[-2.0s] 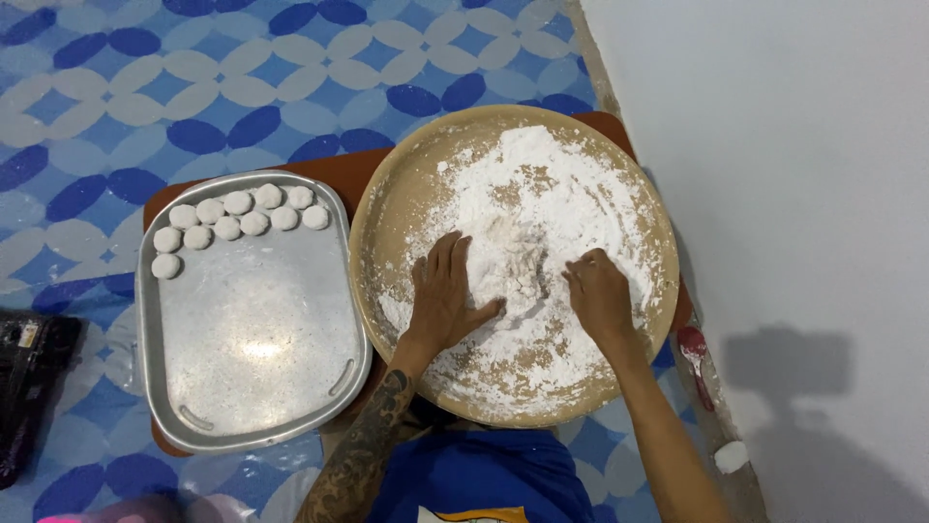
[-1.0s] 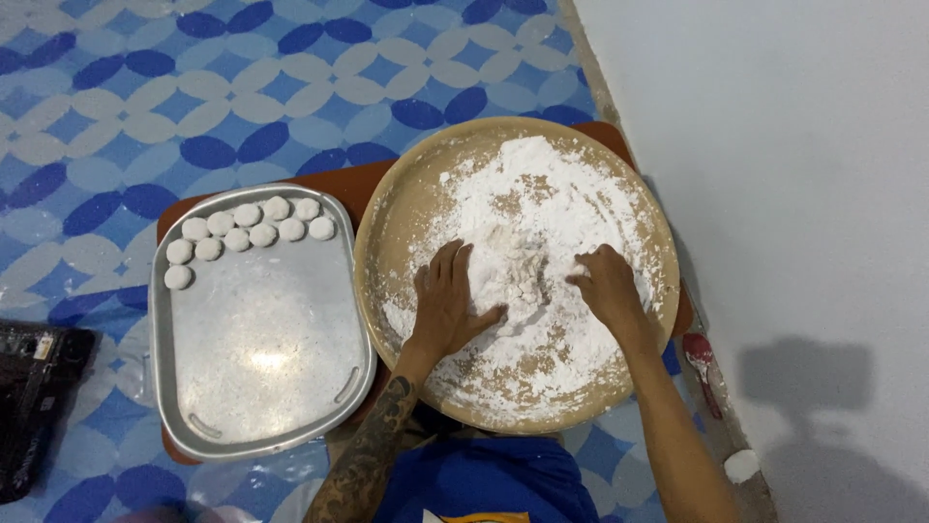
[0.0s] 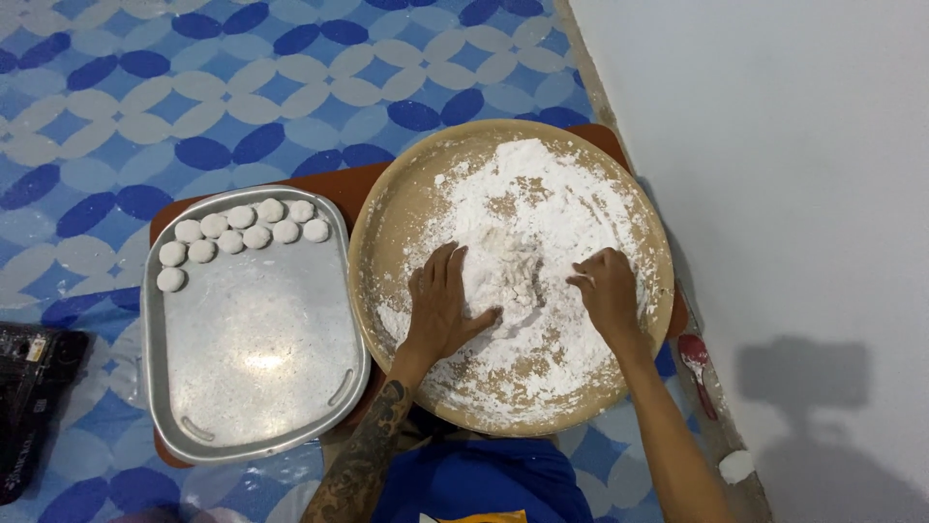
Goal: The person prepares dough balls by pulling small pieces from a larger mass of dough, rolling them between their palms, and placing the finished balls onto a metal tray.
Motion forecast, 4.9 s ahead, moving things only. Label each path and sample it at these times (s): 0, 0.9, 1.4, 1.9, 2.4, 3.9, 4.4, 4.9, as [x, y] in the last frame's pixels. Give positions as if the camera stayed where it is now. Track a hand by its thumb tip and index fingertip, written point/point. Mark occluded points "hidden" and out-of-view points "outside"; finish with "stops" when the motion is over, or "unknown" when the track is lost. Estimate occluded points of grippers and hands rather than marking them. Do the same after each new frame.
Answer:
small white dough ball: [578, 273] [571, 274] [577, 281] [550, 315] [533, 327] [511, 320] stops
left hand: [500, 310]/[465, 249] [501, 312]/[449, 244] [491, 337]/[447, 278] [539, 326]/[547, 308] [525, 337]/[526, 324] [503, 328]/[504, 289] [505, 328]/[512, 314] [501, 329]/[506, 304]
right hand: [568, 276]/[577, 268] [559, 278]/[566, 270] [567, 289]/[576, 283] [546, 329]/[564, 298] [539, 340]/[548, 323] [521, 338]/[525, 312] [517, 331]/[527, 315] [514, 332]/[526, 300]

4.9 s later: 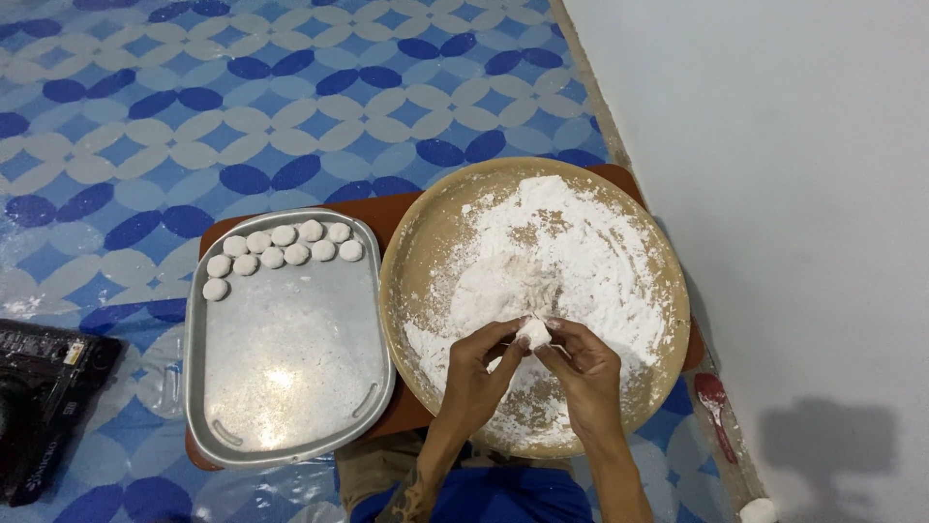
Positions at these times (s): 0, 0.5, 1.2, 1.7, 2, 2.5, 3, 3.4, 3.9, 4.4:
left hand: [526, 343]/[532, 320] [527, 342]/[526, 328] [529, 353]/[528, 313] [519, 342]/[516, 321] [532, 350]/[531, 337] [530, 346]/[533, 319] [525, 344]/[518, 298] [527, 340]/[524, 314] [528, 340]/[523, 304] [526, 340]/[529, 325]

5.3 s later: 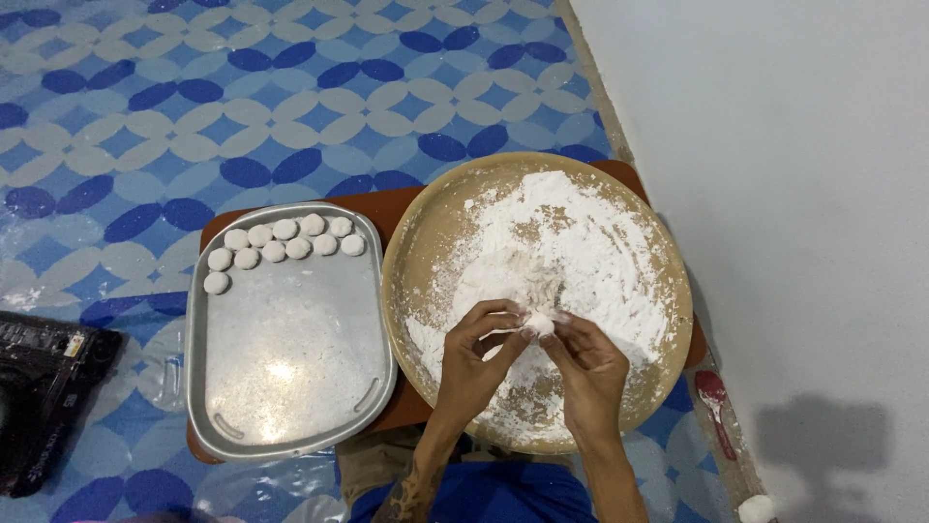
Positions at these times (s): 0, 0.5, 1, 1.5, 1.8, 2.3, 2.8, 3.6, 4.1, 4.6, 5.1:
small white dough ball: [539, 324] [540, 322] [532, 319] [536, 320] [535, 321] [536, 314] [528, 318] [504, 336] [509, 337] [523, 340] [550, 334]
left hand: [527, 335]/[530, 323] [528, 335]/[526, 320] [527, 331]/[525, 297] [525, 334]/[529, 323] [529, 332]/[528, 318] [531, 339]/[521, 296] [524, 331]/[518, 316] [497, 350]/[492, 336] [502, 350]/[496, 338] [512, 351]/[511, 337] [548, 346]/[546, 333]
right hand: [541, 340]/[557, 315] [544, 337]/[554, 323] [539, 340]/[551, 313] [539, 336]/[548, 316] [538, 337]/[547, 315] [539, 330]/[557, 309] [537, 331]/[546, 311] [512, 349]/[524, 333] [518, 351]/[530, 336] [528, 349]/[542, 337] [557, 342]/[562, 333]

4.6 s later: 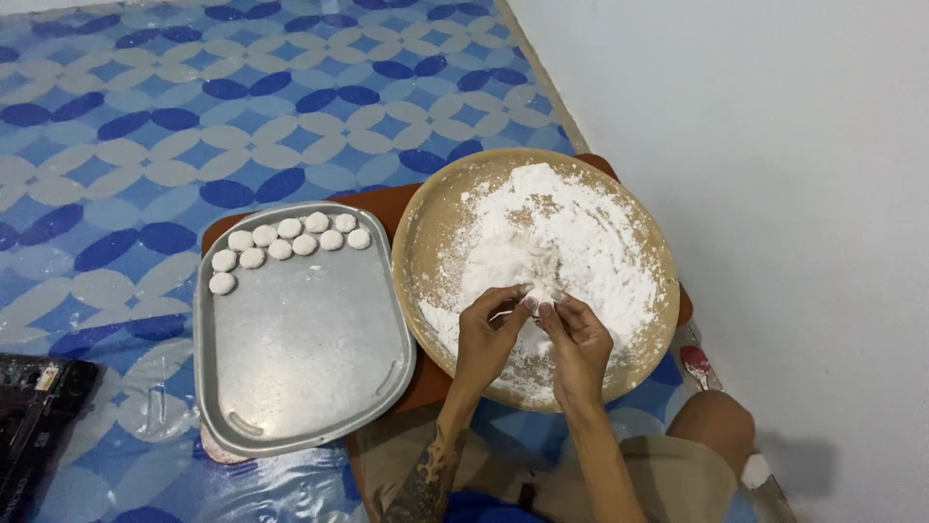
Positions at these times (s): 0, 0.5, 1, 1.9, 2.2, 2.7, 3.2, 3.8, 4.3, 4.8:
small white dough ball: [540, 298] [563, 292] [557, 275] [566, 266] [564, 265] [577, 268] [568, 266] [580, 284] [570, 285] [578, 268]
left hand: [534, 304]/[531, 293] [564, 298]/[560, 289] [563, 279]/[554, 272] [569, 273]/[562, 266] [569, 274]/[558, 263] [581, 273]/[573, 257] [566, 269]/[564, 258] [578, 287]/[577, 275] [569, 287]/[569, 276] [578, 272]/[578, 262]
right hand: [545, 307]/[554, 298] [569, 300]/[572, 293] [563, 279]/[561, 273] [573, 269]/[572, 267] [572, 270]/[572, 265] [583, 274]/[583, 266] [575, 272]/[576, 265] [589, 289]/[590, 282] [578, 292]/[578, 283] [586, 277]/[588, 271]

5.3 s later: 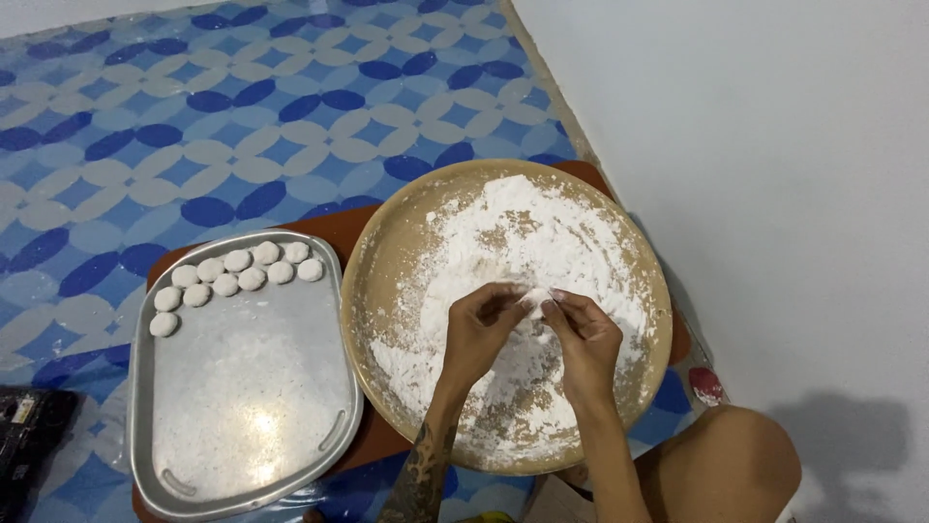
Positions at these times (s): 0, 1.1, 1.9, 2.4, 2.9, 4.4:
small white dough ball: [537, 298] [498, 272] [478, 280] [489, 287] [488, 294] [485, 295]
left hand: [539, 305]/[530, 291] [497, 281]/[489, 270] [473, 291]/[468, 277] [485, 300]/[474, 280] [488, 306]/[476, 288] [483, 309]/[475, 295]
right hand: [545, 304]/[553, 292] [502, 277]/[512, 264] [484, 288]/[492, 274] [496, 296]/[508, 278] [493, 298]/[505, 282] [493, 303]/[500, 286]

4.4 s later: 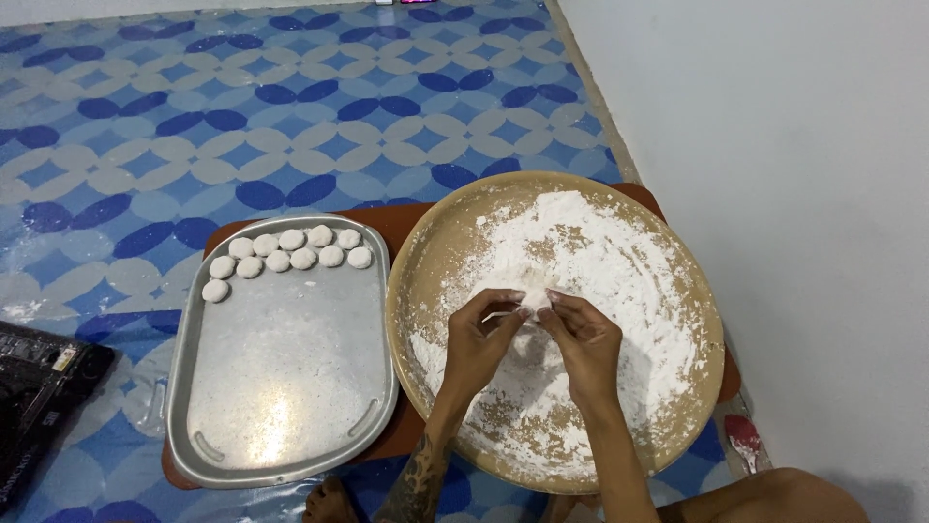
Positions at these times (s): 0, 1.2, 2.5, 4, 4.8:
small white dough ball: [534, 301] [520, 300] [499, 289] [233, 285] [240, 284]
left hand: [532, 314]/[526, 299] [515, 307]/[510, 299] [497, 299]/[491, 284] [247, 301]/[227, 280] [434, 324]/[433, 293]
right hand: [541, 309]/[549, 294] [525, 306]/[535, 287] [508, 295]/[517, 282] [263, 289]/[256, 276] [492, 300]/[488, 278]

